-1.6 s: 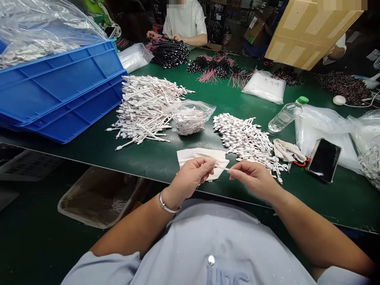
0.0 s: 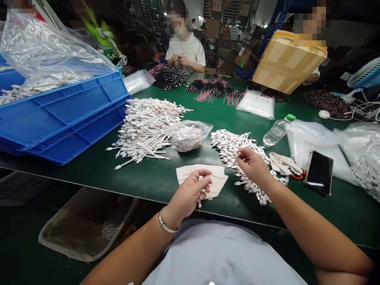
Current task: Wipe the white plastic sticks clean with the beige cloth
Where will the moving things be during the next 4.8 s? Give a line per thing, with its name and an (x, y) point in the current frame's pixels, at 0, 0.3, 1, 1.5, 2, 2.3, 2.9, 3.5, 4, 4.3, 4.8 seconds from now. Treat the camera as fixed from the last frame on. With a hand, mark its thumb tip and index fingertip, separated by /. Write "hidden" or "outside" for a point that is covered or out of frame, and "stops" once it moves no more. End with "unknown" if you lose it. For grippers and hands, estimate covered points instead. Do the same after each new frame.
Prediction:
beige cloth: (202, 179) (202, 179) (202, 179) (202, 179) (202, 179) (202, 179) (202, 179) (203, 179) (205, 173) stops
white plastic stick: (200, 192) (225, 178) (220, 183) (216, 181) (197, 170) (205, 129) hidden hidden hidden hidden hidden
white plastic stick: hidden hidden hidden hidden hidden hidden hidden hidden (255, 180) (266, 177) (250, 166)
left hand: (213, 177)/(210, 174) (224, 184)/(222, 176) (215, 175)/(214, 185) (215, 171)/(212, 176) (195, 158)/(194, 161) (163, 163)/(163, 159) (165, 171)/(166, 170) (194, 184)/(196, 169) (216, 188)/(215, 171) (227, 170)/(226, 157) (243, 168)/(240, 158)
right hand: (235, 160)/(235, 157) (232, 178)/(234, 173) (228, 184)/(228, 194) (216, 184)/(224, 200) (198, 178)/(197, 182) (204, 134)/(206, 137) (219, 129)/(219, 130) (268, 177)/(261, 169) (251, 184)/(254, 180) (254, 169)/(256, 170) (253, 159)/(255, 162)

